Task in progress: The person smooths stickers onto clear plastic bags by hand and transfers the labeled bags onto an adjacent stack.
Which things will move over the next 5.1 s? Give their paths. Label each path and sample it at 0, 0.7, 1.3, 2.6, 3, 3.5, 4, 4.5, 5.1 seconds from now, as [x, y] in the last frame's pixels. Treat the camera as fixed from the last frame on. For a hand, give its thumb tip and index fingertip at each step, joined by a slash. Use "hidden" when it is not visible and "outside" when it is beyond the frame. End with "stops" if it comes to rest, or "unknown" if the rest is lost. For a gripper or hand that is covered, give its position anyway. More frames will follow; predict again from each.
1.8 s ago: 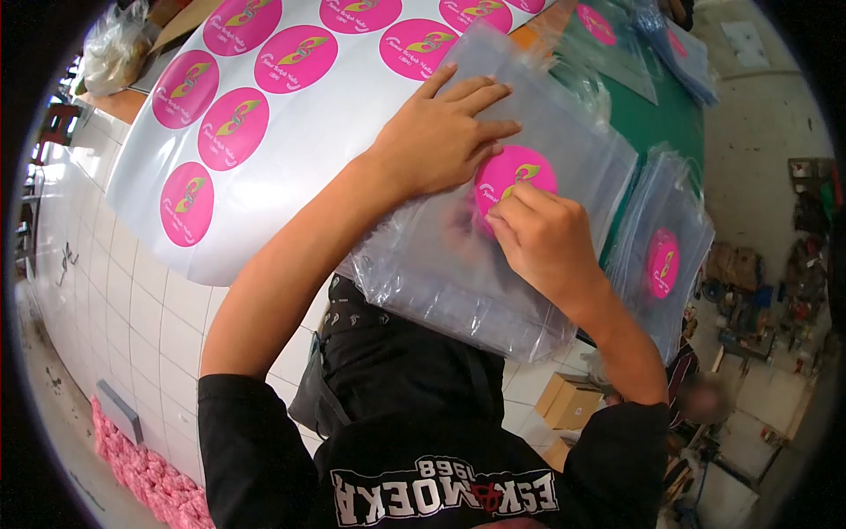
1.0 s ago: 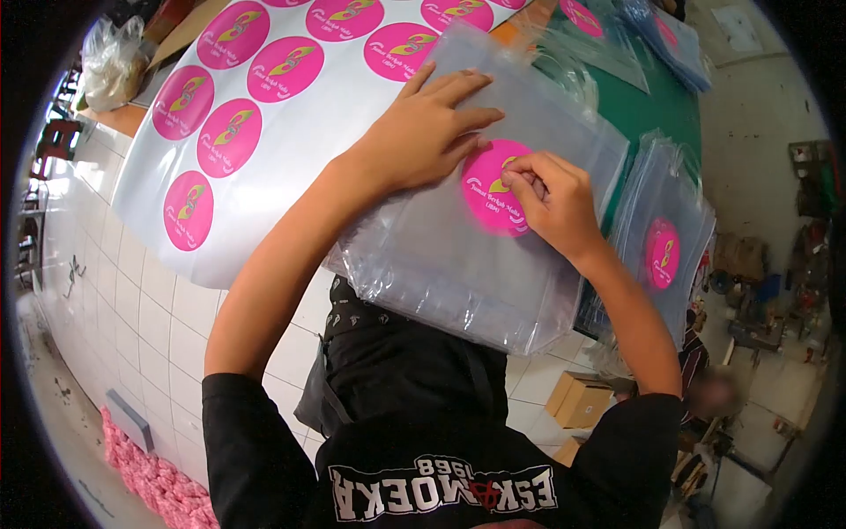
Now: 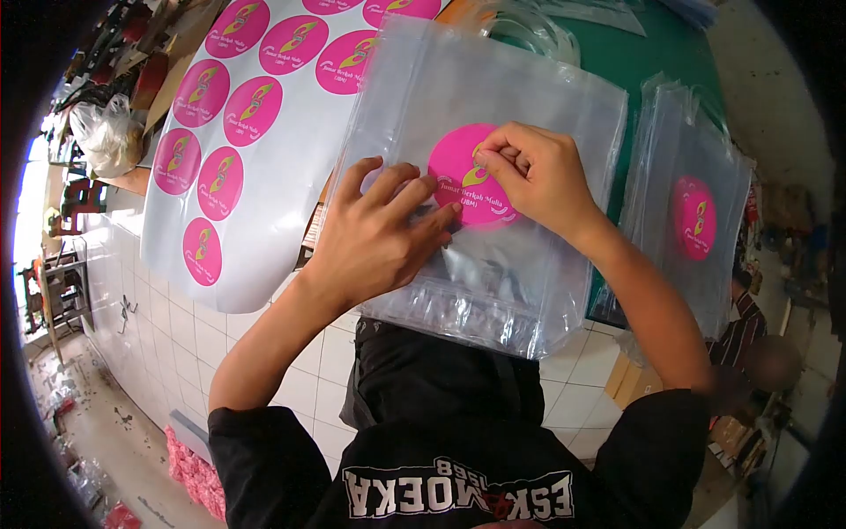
left hand: [439, 235]/[454, 210] [439, 201]/[432, 185] [461, 142]/[453, 109] [461, 140]/[450, 108] [460, 141]/[449, 110] [461, 141]/[450, 110] [461, 142]/[450, 110] [462, 141]/[451, 111] [432, 110]/[447, 86]
right hand: [480, 153]/[488, 152] [479, 160]/[490, 156] [459, 208]/[468, 202] [453, 203]/[468, 202] [453, 206]/[465, 201] [447, 205]/[459, 205] [445, 204]/[461, 206] [442, 209]/[456, 206] [498, 123]/[501, 126]

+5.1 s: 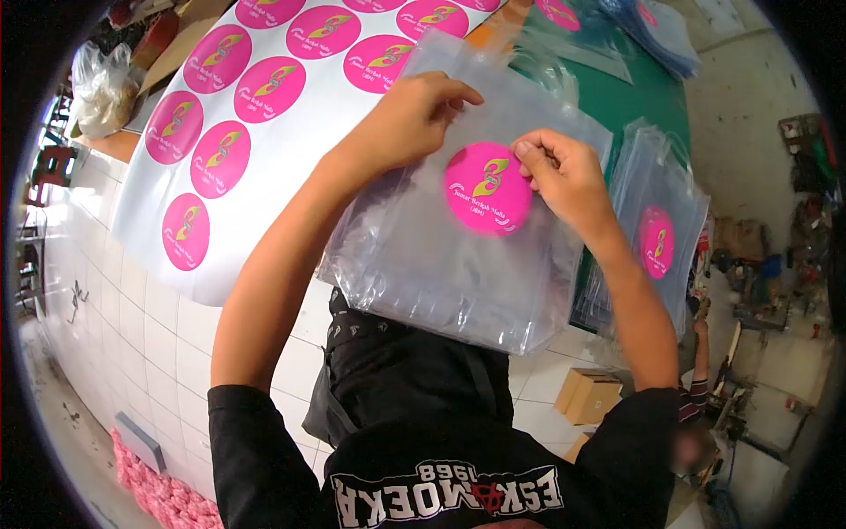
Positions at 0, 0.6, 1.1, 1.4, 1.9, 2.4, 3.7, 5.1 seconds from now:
left hand: [456, 124]/[473, 105] [451, 130]/[459, 103] [480, 129]/[474, 105] [480, 130]/[474, 105] unknown
right hand: [514, 145]/[513, 148] [535, 154]/[532, 151] [524, 193]/[523, 194] [518, 198]/[520, 198] [522, 192]/[520, 193] [519, 197]/[518, 197] [527, 200]/[525, 203] [536, 187]/[533, 185]

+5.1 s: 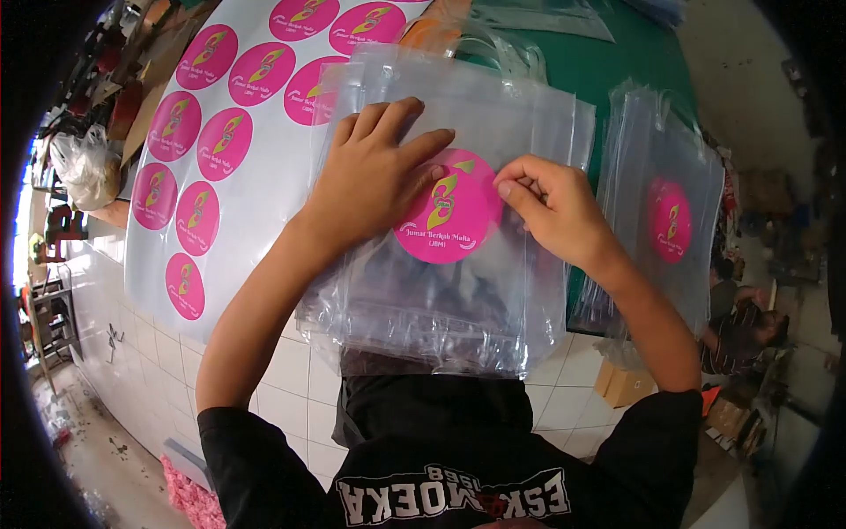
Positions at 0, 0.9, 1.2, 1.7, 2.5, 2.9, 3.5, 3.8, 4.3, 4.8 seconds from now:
left hand: [440, 170]/[448, 138] [411, 155]/[432, 131] [411, 157]/[431, 132] [411, 156]/[431, 131] [412, 154]/[432, 129] [413, 153]/[432, 131] [409, 149]/[425, 117] [403, 144]/[415, 105] [415, 137]/[433, 98] [414, 140]/[432, 100]
right hand: [501, 189]/[499, 187] [481, 201]/[482, 199] [485, 187]/[487, 187] [485, 192]/[487, 192] [482, 197]/[484, 196] [481, 193]/[486, 197] [494, 178]/[495, 184] [499, 179]/[498, 185] [432, 329]/[404, 304] [444, 162]/[448, 158]

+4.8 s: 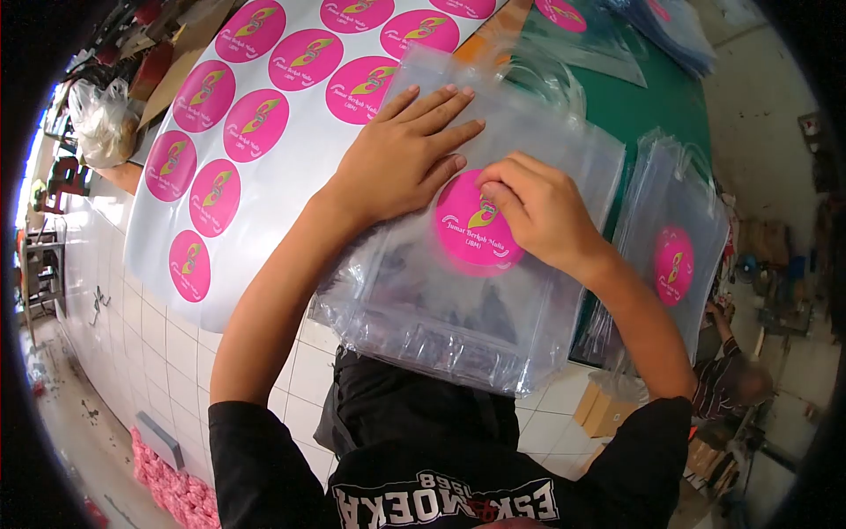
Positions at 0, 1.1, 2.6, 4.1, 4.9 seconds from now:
right hand: [486, 186]/[489, 183] [472, 182]/[476, 184] [468, 201]/[469, 202] [465, 200]/[460, 193] [466, 211]/[458, 196]

